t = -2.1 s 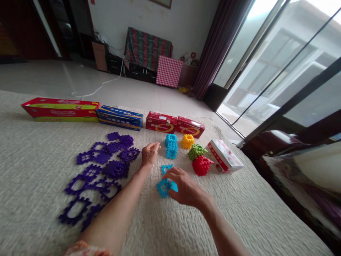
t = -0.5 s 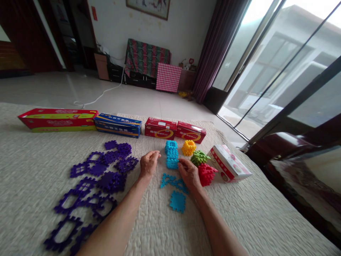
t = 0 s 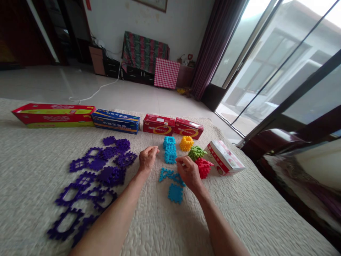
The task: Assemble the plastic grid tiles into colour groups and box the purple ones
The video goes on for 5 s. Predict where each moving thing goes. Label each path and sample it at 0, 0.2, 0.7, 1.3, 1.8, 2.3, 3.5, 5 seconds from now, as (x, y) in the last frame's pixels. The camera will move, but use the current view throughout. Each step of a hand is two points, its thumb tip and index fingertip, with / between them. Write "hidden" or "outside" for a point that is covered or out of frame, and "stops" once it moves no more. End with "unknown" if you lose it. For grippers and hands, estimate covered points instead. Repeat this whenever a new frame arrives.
blue solid square tile: (175, 193) (175, 193) (175, 188) (171, 160) stops
blue arch tile: (166, 174) (166, 174) (166, 174) (166, 174) (166, 174) (161, 177) (163, 174) (171, 164)
right hand: (178, 164)/(175, 162) (177, 179)/(174, 178) (180, 193)/(174, 192) (175, 161)/(169, 158) (178, 161)/(174, 158) (165, 178)/(159, 175) (167, 174)/(163, 170) (179, 165)/(176, 163)

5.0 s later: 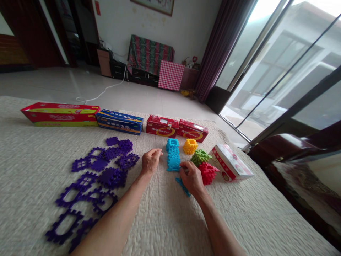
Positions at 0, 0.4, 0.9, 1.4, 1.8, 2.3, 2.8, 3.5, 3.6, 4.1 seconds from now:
blue arch tile: (183, 186) (183, 186) (179, 182) (174, 190) (175, 201) (172, 192) (175, 169) (175, 166) stops
left hand: (160, 150)/(162, 151) (160, 150)/(162, 151) (160, 150)/(162, 151) (160, 150)/(162, 151) (160, 150)/(163, 151) (161, 150)/(162, 151) (160, 150)/(162, 151) (159, 150)/(162, 150) (159, 151)/(163, 152) (148, 144)/(150, 148)
right hand: (182, 169)/(179, 166) (184, 178)/(181, 176) (183, 185)/(178, 185) (177, 184)/(178, 190) (182, 195)/(175, 189) (180, 189)/(178, 189) (181, 169)/(180, 168) (170, 174)/(168, 177) (169, 175)/(167, 177) (162, 184)/(158, 184)

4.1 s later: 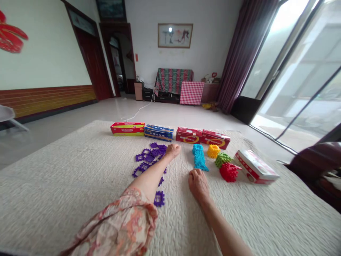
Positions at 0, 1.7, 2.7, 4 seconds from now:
pile of purple grid tiles: (151, 162) (160, 169) stops
left hand: (180, 146)/(181, 149) (167, 148)/(166, 146) (147, 163)/(147, 159) (147, 172)/(151, 166)

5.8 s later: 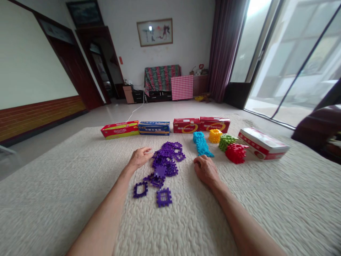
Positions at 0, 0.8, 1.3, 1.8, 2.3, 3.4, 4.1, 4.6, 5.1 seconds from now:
pile of purple grid tiles: (164, 166) (164, 168) (167, 164) (171, 159) (170, 159) (169, 164) (169, 169) stops
left hand: (154, 154)/(153, 149) (149, 188)/(160, 172) (161, 177)/(165, 165) (169, 153)/(172, 149) (162, 146)/(162, 143) (172, 148)/(174, 142) (170, 143)/(172, 142) (169, 143)/(171, 142) (167, 141)/(169, 141)
right hand: (198, 163)/(194, 163) (163, 211)/(155, 178) (169, 193)/(161, 172) (175, 174)/(175, 158) (177, 172)/(178, 157) (174, 151)/(173, 146) (179, 143)/(178, 145) (179, 146)/(179, 141) (179, 147)/(178, 141)

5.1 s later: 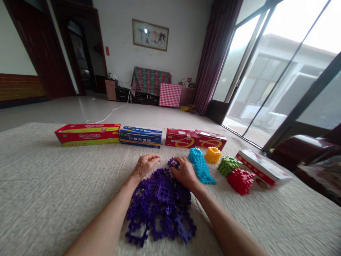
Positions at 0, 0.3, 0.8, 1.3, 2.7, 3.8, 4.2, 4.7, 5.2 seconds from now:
purple window tile: (173, 164) (173, 155) stops
purple frame tile: hidden hidden hidden (168, 173) (172, 162) (169, 171) (171, 170) (172, 172) (172, 154)
right hand: (173, 167)/(172, 159) (173, 159)/(172, 152) (175, 160)/(169, 155) (168, 171)/(166, 173) (176, 164)/(172, 163) (171, 175)/(165, 166) (169, 173)/(168, 165) (179, 175)/(166, 169) (176, 157)/(171, 151)

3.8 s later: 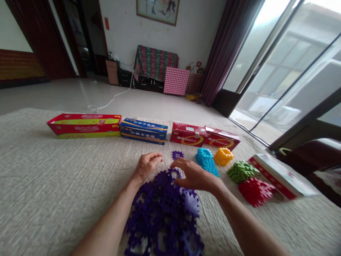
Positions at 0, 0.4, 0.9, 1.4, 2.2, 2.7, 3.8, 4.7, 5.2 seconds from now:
purple frame tile: (175, 175) (177, 173) (177, 176) (178, 154) (178, 157) stops
purple solid square tile: (163, 178) (163, 178) (163, 178) (163, 178) (163, 178) (162, 178) (166, 170) (179, 157) (180, 159)
left hand: (162, 157)/(164, 157) (162, 157)/(163, 157) (162, 157)/(164, 157) (161, 158)/(164, 157) (161, 156)/(163, 155) (154, 151)/(155, 150) (156, 152)/(157, 151) (156, 152)/(157, 151) (159, 156)/(160, 154)
right hand: (177, 180)/(170, 170) (175, 177)/(174, 167) (186, 180)/(171, 172) (182, 158)/(177, 150) (180, 163)/(173, 154) (176, 181)/(157, 177) (169, 179)/(159, 167) (182, 160)/(174, 151) (187, 179)/(177, 173)

